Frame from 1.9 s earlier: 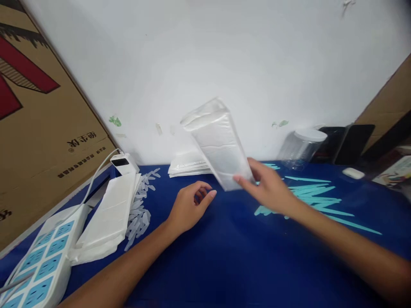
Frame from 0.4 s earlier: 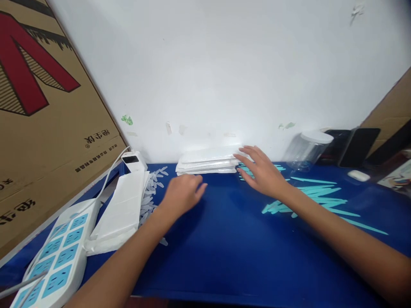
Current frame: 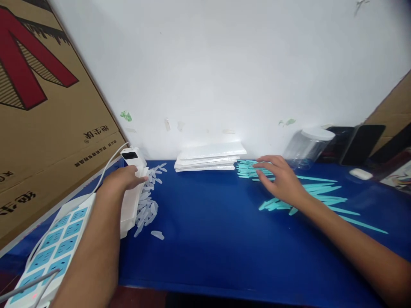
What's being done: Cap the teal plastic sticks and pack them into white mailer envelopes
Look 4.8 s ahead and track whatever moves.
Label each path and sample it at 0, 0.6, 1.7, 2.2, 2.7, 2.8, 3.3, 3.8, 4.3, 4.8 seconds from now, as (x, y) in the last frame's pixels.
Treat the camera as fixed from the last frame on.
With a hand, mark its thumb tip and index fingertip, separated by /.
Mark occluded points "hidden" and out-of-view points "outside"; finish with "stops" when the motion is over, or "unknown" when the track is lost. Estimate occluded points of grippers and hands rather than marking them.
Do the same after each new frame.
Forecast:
teal plastic stick: hidden hidden (266, 181) (245, 183) (242, 183) (243, 184) (240, 185) (241, 188) (237, 196) (237, 197)
small translucent cap: hidden hidden (208, 183) (216, 181) (216, 182) (216, 183) (215, 182) (221, 186) (221, 197) (221, 198)
left hand: (149, 179)/(137, 173) (159, 178)/(156, 178) (210, 179)/(206, 180) (215, 180)/(212, 182) (215, 178)/(211, 183) (215, 178)/(211, 183) (217, 177)/(212, 185) (221, 182)/(216, 189) (162, 171)/(166, 166) (169, 174)/(168, 173)
right hand: (259, 172)/(253, 169) (269, 167)/(261, 166) (270, 179)/(276, 183) (252, 182)/(255, 185) (251, 184)/(252, 186) (251, 184)/(252, 186) (249, 185)/(250, 188) (244, 188)/(244, 191) (241, 194)/(242, 197) (263, 174)/(261, 176)

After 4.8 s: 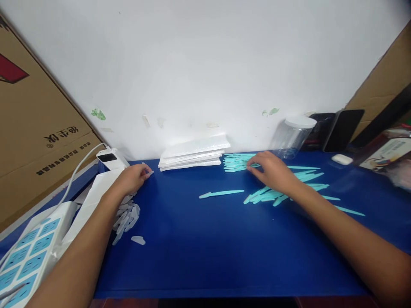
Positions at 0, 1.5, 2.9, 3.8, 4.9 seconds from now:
teal plastic stick: hidden (230, 174) (223, 182) (223, 186) (221, 190)
small translucent cap: (150, 172) (196, 177) (197, 180) (206, 189) (204, 193)
left hand: (152, 175)/(152, 173) (195, 178)/(193, 175) (196, 175)/(194, 181) (206, 192)/(205, 191) (141, 176)/(146, 172)
right hand: (248, 167)/(246, 168) (240, 175)/(243, 179) (234, 182)/(239, 187) (230, 184)/(234, 187) (252, 167)/(252, 171)

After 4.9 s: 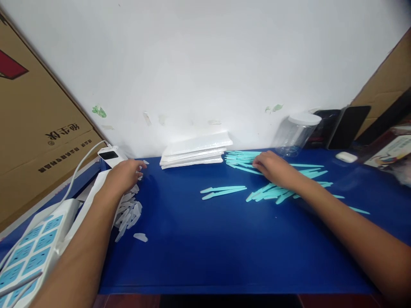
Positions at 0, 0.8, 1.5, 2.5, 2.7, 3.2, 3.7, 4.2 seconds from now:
teal plastic stick: hidden hidden (239, 165) (228, 181) (227, 181) (227, 184) (224, 188) (224, 188)
small translucent cap: hidden hidden (178, 177) (202, 181) (202, 180) (204, 184) (208, 188) (209, 187)
left hand: (143, 173)/(147, 170) (146, 174)/(144, 174) (184, 177)/(182, 179) (202, 181)/(203, 178) (202, 181)/(202, 177) (204, 179)/(205, 183) (210, 184)/(208, 189) (210, 184)/(208, 189)
right hand: (254, 165)/(254, 169) (254, 160)/(254, 165) (244, 169)/(244, 172) (234, 181)/(232, 185) (233, 181)/(233, 186) (233, 183)/(230, 187) (229, 186)/(224, 190) (226, 186)/(221, 190)

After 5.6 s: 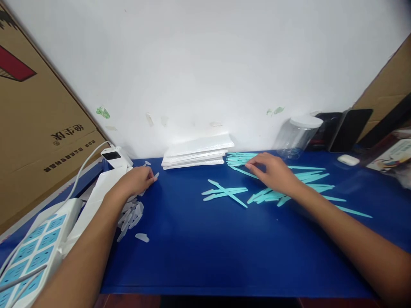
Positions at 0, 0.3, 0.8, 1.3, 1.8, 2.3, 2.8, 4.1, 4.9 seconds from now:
teal plastic stick: (248, 174) (249, 173) (237, 173) (226, 180) (226, 182) (226, 185) (227, 184) (227, 186) hidden
teal plastic stick: hidden hidden hidden hidden hidden hidden hidden (252, 164) (225, 180)
small translucent cap: (156, 176) (170, 172) (197, 178) (202, 179) (203, 180) (209, 184) (210, 186) (210, 183) hidden
small translucent cap: hidden hidden hidden hidden hidden hidden hidden (198, 180) (211, 187)
left hand: (156, 179)/(151, 181) (174, 176)/(170, 175) (199, 177)/(198, 176) (201, 178)/(203, 178) (203, 180)/(204, 180) (208, 184)/(208, 184) (158, 186)/(151, 182) (200, 184)/(200, 181) (208, 182)/(212, 187)
right hand: (247, 164)/(247, 169) (250, 172)/(253, 174) (240, 174)/(244, 177) (235, 181)/(238, 184) (232, 181)/(236, 185) (227, 184)/(230, 189) (232, 181)/(234, 184) (253, 164)/(255, 166) (233, 181)/(227, 183)

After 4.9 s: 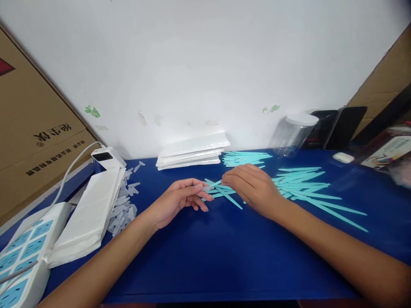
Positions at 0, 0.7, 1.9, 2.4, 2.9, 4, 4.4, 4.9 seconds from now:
white padded mailer envelope: (90, 212) (90, 212) (90, 212) (90, 212) (83, 225) hidden (79, 177) (192, 189)
white padded mailer envelope: hidden hidden hidden hidden hidden (132, 157) (142, 174) (131, 181)
teal plastic stick: (220, 181) (219, 184) (212, 192) hidden hidden hidden hidden hidden
bunch of capped teal sticks: hidden hidden hidden (217, 191) (218, 196) (225, 173) stops
left hand: (203, 183)/(208, 189) (204, 184)/(204, 191) (210, 198)/(207, 180) unknown
right hand: (228, 182)/(223, 185) (228, 186)/(220, 187) (217, 194)/(211, 196) (216, 207)/(217, 183) (220, 197)/(228, 197) (221, 178)/(225, 190) (221, 178)/(226, 190) (217, 181)/(223, 196)

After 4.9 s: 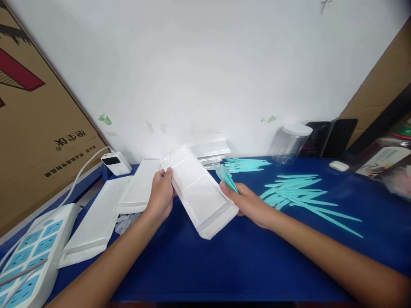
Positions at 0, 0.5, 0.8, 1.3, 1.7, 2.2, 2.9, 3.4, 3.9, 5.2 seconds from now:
white padded mailer envelope: (198, 191) (210, 206) (206, 214) (187, 191) (188, 192) (192, 190) (197, 199) (194, 200) (195, 201) (169, 169)
bunch of capped teal sticks: (229, 180) (238, 182) (234, 186) (234, 184) (235, 180) (233, 189) (236, 197) (237, 203) (230, 205) hidden
left hand: (174, 166)/(173, 171) (212, 239)/(220, 183) (216, 234)/(223, 190) (206, 202)/(198, 170) (205, 201)/(199, 171) (207, 204)/(203, 172) (215, 215)/(212, 182) (212, 218)/(208, 186) (212, 220)/(211, 187) (183, 183)/(168, 162)
right hand: (219, 185)/(225, 200) (226, 200)/(230, 204) (225, 201)/(231, 205) (231, 191)/(243, 185) (239, 178)/(248, 179) (234, 185)/(241, 196) (233, 190)/(228, 185) (234, 217)/(237, 199) (239, 214)/(243, 219) (234, 184)/(227, 178)

